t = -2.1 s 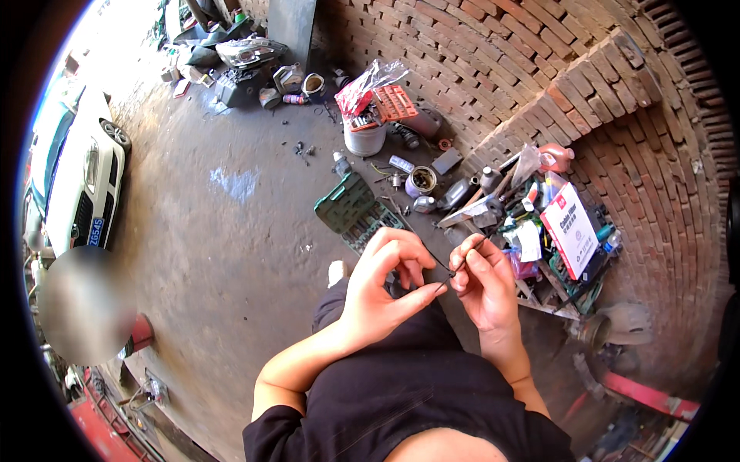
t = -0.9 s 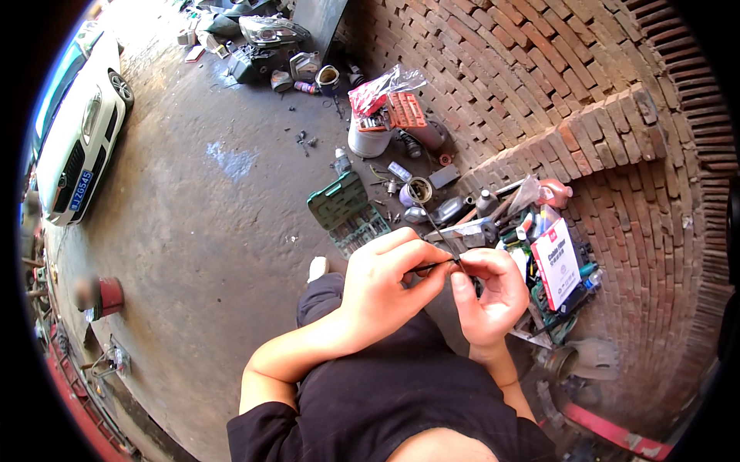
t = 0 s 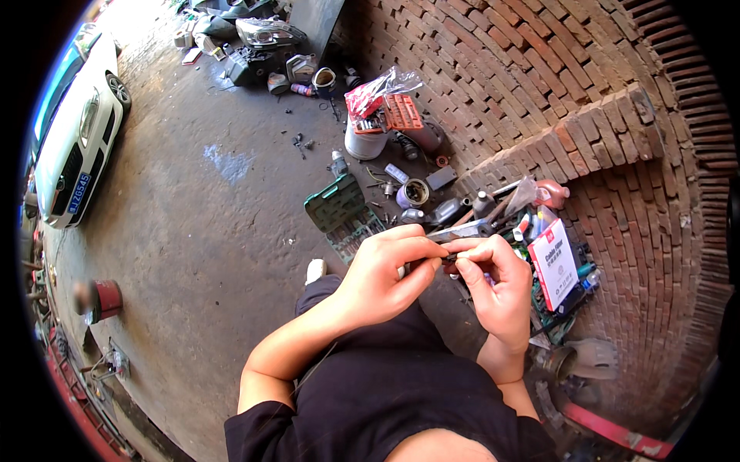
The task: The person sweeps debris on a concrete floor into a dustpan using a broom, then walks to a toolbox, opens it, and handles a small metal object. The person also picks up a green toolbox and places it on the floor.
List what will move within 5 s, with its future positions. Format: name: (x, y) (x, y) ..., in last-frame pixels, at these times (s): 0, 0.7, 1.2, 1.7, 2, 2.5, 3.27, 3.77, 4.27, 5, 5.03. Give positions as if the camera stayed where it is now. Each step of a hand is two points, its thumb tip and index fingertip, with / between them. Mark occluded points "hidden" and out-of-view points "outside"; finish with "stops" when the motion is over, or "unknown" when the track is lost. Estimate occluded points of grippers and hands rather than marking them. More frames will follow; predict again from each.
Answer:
thin wire with black end piece: (449, 258) (446, 246) (437, 243) (429, 239) (427, 240) (433, 240) (432, 231) (406, 242) (412, 246) (394, 224) (398, 226)
left hand: (432, 260)/(441, 254) (438, 254)/(438, 246) (429, 248)/(429, 241) (419, 249)/(422, 244) (416, 247)/(418, 241) (420, 245)/(423, 237) (416, 240)/(421, 230) (390, 246)/(398, 240) (388, 250)/(400, 246) (381, 232)/(385, 231) (383, 232)/(387, 231)
right hand: (463, 258)/(466, 261) (457, 253)/(461, 246) (445, 254)/(447, 245) (443, 241)/(442, 229) (432, 256)/(444, 229) (445, 249)/(450, 247) (443, 240)/(450, 245) (417, 254)/(431, 257) (428, 260)/(438, 253) (411, 230)/(417, 226) (413, 229)/(420, 225)

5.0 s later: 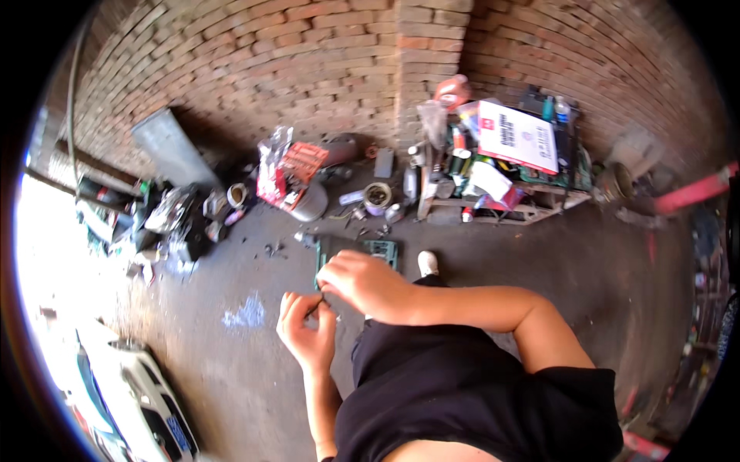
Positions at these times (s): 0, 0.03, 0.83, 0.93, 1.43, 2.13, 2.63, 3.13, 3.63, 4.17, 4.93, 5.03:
thin wire with black end piece: (320, 298) (324, 295) (322, 294) (323, 291) (326, 289) (323, 297) (317, 317) (314, 316) (311, 326) (308, 351) (265, 324) (264, 323)
left hand: (322, 308)/(322, 307) (323, 306)/(322, 305) (325, 297)/(319, 293) (325, 295)/(319, 289) (326, 295)/(321, 288) (320, 305)/(312, 305) (322, 317)/(310, 331) (322, 321)/(318, 344) (309, 343)/(310, 357) (302, 365)/(304, 381) (267, 322)/(261, 349) (269, 318)/(259, 346)
right hand: (333, 290)/(333, 284) (333, 288)/(333, 282) (331, 288)/(333, 283) (332, 286)/(334, 281) (334, 285)/(335, 280) (330, 309)/(327, 286) (322, 307)/(331, 304) (317, 309)/(323, 307) (314, 323)/(325, 314) (313, 352)/(323, 334) (282, 328)/(269, 318) (282, 323)/(270, 316)

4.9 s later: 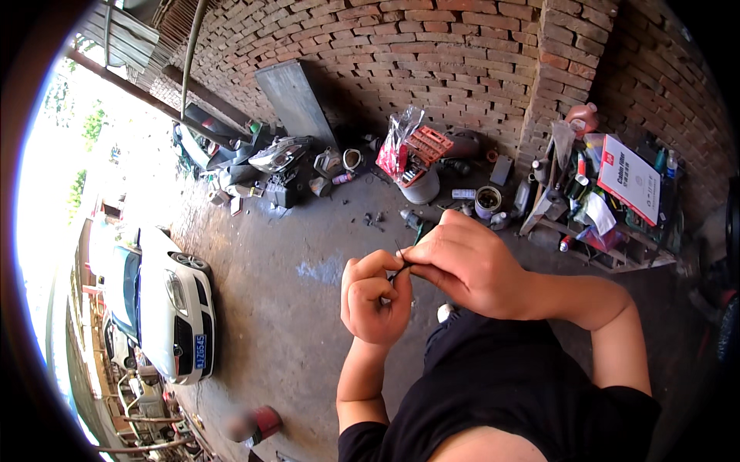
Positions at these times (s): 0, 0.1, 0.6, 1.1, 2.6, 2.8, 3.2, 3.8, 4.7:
thin wire with black end piece: (404, 264) (402, 264) (407, 260) (408, 266) (531, 248) (577, 244) (631, 236) hidden hidden
left hand: (399, 266)/(388, 288) (402, 263)/(388, 284) (401, 259)/(390, 281) (401, 265)/(390, 292) (520, 249)/(510, 242) (564, 248)/(564, 243) (621, 241)/(620, 233) (623, 226)/(620, 230) (667, 236)/(665, 240)
right hand: (421, 272)/(416, 258) (422, 267)/(418, 256) (421, 263)/(424, 253) (427, 273)/(423, 259) (539, 255)/(536, 247) (579, 248)/(573, 240) (635, 234)/(631, 233) (654, 224)/(653, 226) (665, 254)/(665, 256)

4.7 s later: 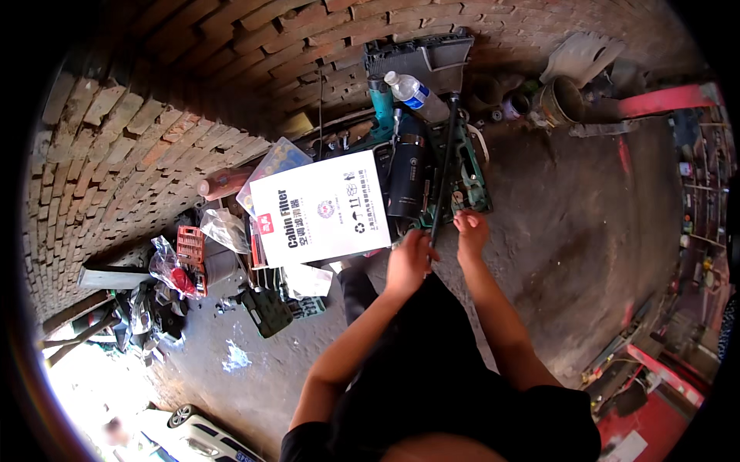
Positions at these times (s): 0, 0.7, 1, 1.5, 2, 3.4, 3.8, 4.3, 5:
black deep socket: hidden hidden (437, 179) (435, 205) (418, 235) (332, 422) (318, 411) (298, 348) (310, 330)
silver deep socket: hidden hidden hidden hidden hidden (344, 397) (315, 391) (284, 334) (301, 287)
left hand: (423, 240)/(426, 239) (417, 244)/(420, 245) (418, 246)/(419, 245) (427, 208)/(433, 208) (414, 248)/(423, 245) (345, 430)/(340, 417) (328, 421)/(324, 407) (302, 354)/(302, 352) (312, 335)/(315, 331)
right hand: (459, 215)/(463, 213) (433, 199)/(437, 168) (432, 194)/(442, 163) (435, 220)/(434, 183) (445, 165)/(454, 153) (334, 403)/(333, 402) (306, 398)/(308, 395) (285, 342)/(287, 341) (302, 290)/(299, 286)

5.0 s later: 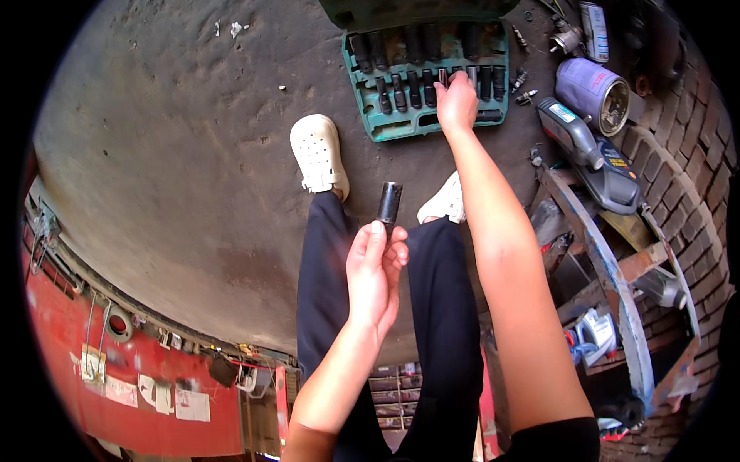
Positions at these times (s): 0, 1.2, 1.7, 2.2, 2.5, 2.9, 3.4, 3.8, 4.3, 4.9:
black deep socket: (390, 203) (458, 202) (408, 147) (384, 133) (395, 130) stops
left hand: (375, 223)/(391, 227) (442, 217)/(463, 213) (430, 225)/(415, 208) (419, 220)/(408, 202) (425, 218)/(419, 202) (425, 216)/(420, 199) (421, 209)/(418, 195) (431, 207)/(432, 197) (444, 212)/(447, 201) (424, 207)/(427, 197)
right hand: (438, 85)/(453, 82) (455, 178)/(449, 165) (418, 141)/(428, 142) (394, 157)/(398, 134) (381, 160)/(371, 138) (381, 144)/(378, 138) (372, 143)/(374, 140) (372, 145)/(373, 143) (391, 169)/(393, 167) (391, 136)/(411, 134)

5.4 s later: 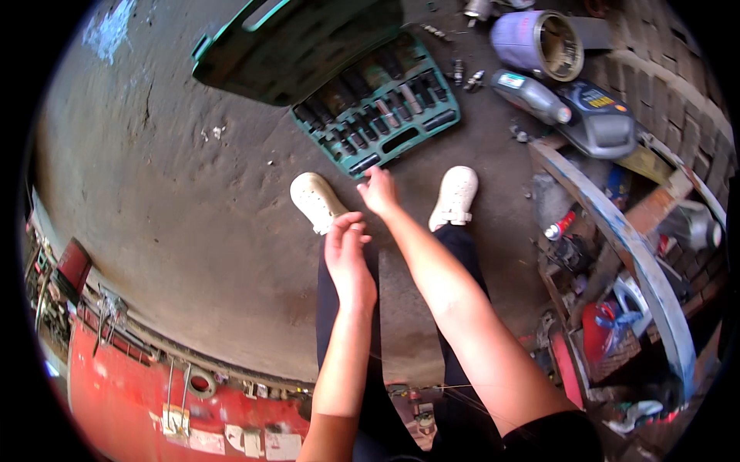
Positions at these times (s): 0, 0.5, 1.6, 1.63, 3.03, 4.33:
dark grey motor oil jug: (599, 120) (599, 120) (601, 102) (604, 98) (613, 83) (609, 80)
left hand: (354, 225)/(356, 214) (449, 318)/(449, 274) (432, 259)/(439, 256) (433, 258)/(439, 254) (426, 238)/(433, 235) (433, 249)/(439, 247)
right hand: (367, 181)/(370, 175) (465, 302)/(419, 273) (599, 121)/(593, 129) (603, 119)/(596, 127) (601, 91)/(608, 108) (571, 106)/(578, 107)

